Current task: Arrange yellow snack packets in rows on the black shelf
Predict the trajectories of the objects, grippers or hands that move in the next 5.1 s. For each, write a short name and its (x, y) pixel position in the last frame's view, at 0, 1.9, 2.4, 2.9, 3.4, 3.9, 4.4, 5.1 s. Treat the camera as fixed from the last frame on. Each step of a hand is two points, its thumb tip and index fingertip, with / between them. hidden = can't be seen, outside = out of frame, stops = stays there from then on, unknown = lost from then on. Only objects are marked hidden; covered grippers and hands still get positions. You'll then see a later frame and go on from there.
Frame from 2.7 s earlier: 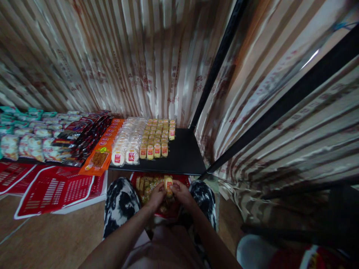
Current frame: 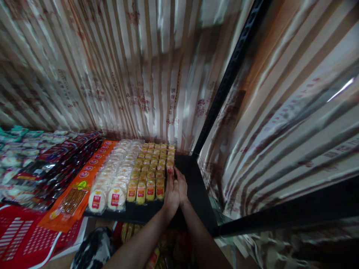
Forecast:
yellow snack packet with red label: hidden hidden hidden (157, 256) (165, 242) (177, 226) (176, 185) (171, 174)

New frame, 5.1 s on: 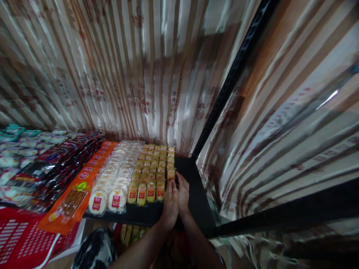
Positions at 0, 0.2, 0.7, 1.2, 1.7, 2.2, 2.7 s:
left hand: (175, 189)/(174, 181) (181, 187)/(178, 179) (186, 181)/(182, 173) (177, 185)/(176, 180) stops

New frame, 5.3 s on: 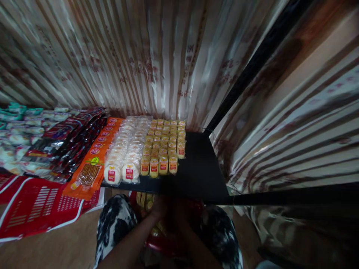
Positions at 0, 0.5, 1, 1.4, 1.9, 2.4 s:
yellow snack packet with red label: hidden hidden (177, 205) (187, 185) (186, 156) (183, 154)
left hand: (172, 196)/(171, 192) (166, 209)/(167, 204) (175, 219)/(176, 212) (185, 202)/(184, 188) (192, 181)/(189, 168) (189, 176)/(185, 164)

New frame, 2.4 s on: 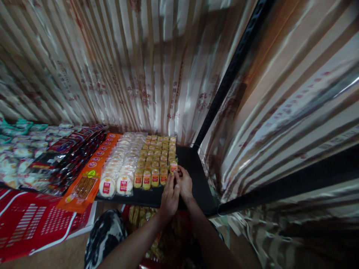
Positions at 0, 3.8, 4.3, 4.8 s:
left hand: (177, 186)/(174, 175) (153, 241)/(157, 223) (141, 257)/(145, 239) (142, 264)/(143, 245)
right hand: (176, 171)/(176, 167) (163, 236)/(164, 226) (163, 252)/(167, 237) (158, 268)/(158, 251)

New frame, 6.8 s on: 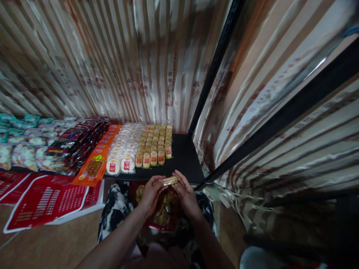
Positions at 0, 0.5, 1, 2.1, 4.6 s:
yellow snack packet with red label: (170, 181) (170, 182) (171, 179) (171, 157) (172, 158)
left hand: (165, 181)/(163, 179) (166, 186)/(164, 176) (169, 176)/(175, 166) (170, 172)/(170, 158) (147, 193)/(149, 185)
right hand: (175, 184)/(176, 172) (177, 183)/(177, 176) (173, 178)/(171, 174) (172, 156)/(173, 152) (156, 193)/(151, 193)

